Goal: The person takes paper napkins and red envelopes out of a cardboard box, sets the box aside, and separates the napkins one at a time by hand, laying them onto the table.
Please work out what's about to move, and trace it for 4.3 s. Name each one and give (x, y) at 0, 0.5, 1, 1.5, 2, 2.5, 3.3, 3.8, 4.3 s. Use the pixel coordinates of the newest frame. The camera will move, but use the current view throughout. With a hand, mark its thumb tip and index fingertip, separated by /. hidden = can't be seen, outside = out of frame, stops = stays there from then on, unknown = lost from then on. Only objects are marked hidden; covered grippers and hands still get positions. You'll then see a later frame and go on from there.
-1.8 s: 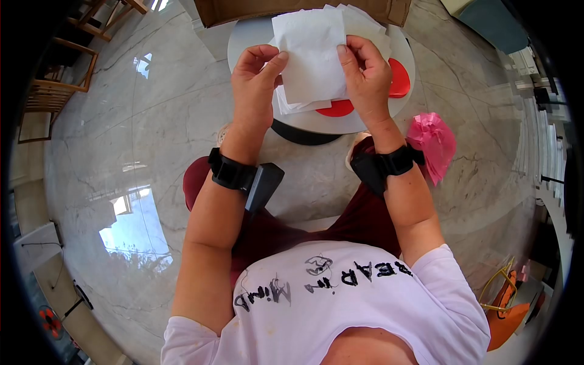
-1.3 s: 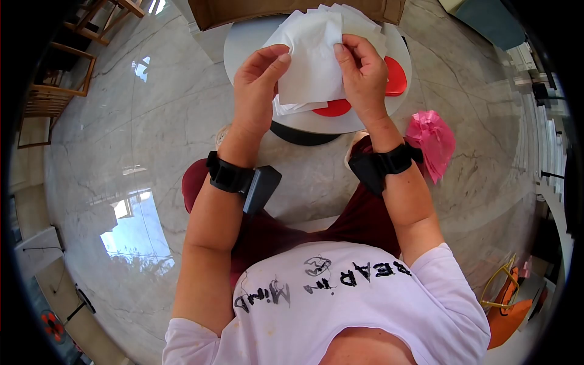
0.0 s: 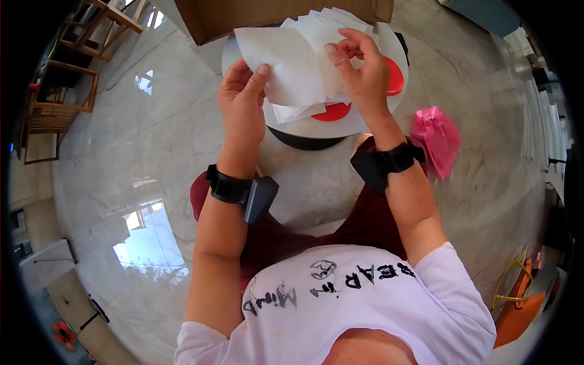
white paper napkin: (286, 66) (313, 59) (317, 56) stops
left hand: (264, 68)/(257, 56) (276, 70)/(266, 56) (249, 73)/(244, 65) (154, 68)/(151, 36) unknown
right hand: (325, 50)/(340, 35) (332, 52)/(345, 33) (368, 48)/(383, 31) (388, 54)/(402, 41) (382, 51)/(392, 38) (384, 51)/(392, 36) (464, 45)/(476, 27) unknown

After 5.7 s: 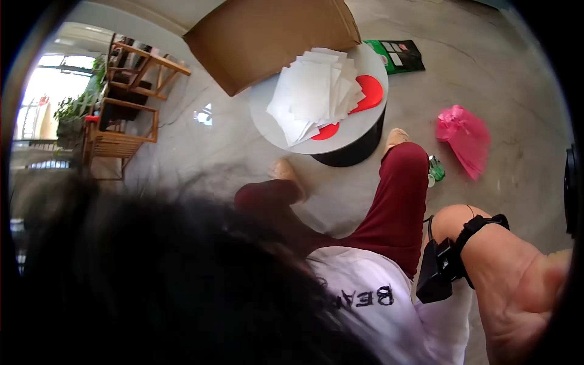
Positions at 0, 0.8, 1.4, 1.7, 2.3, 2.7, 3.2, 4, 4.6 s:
left hand: (223, 325)/(203, 297) outside outside outside (70, 308)/(48, 273) outside/(86, 362) outside (236, 167)/(238, 166) (257, 177)/(257, 174)

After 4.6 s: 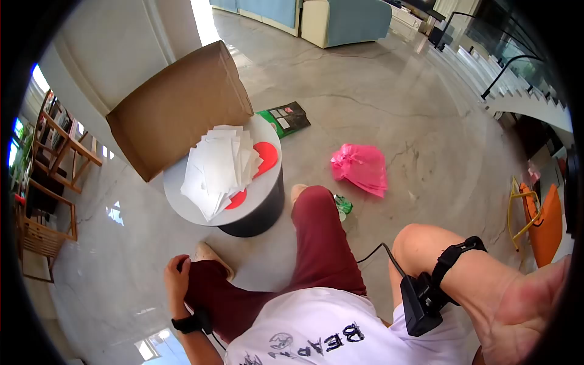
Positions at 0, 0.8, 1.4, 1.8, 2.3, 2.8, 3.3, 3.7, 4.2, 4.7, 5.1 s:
right hand: (495, 338)/(516, 349) (418, 261)/(468, 298) (308, 204)/(305, 192) (301, 199)/(303, 193) (303, 196)/(305, 191) (301, 195)/(304, 190) (301, 195)/(304, 191) (301, 195)/(304, 191) stops

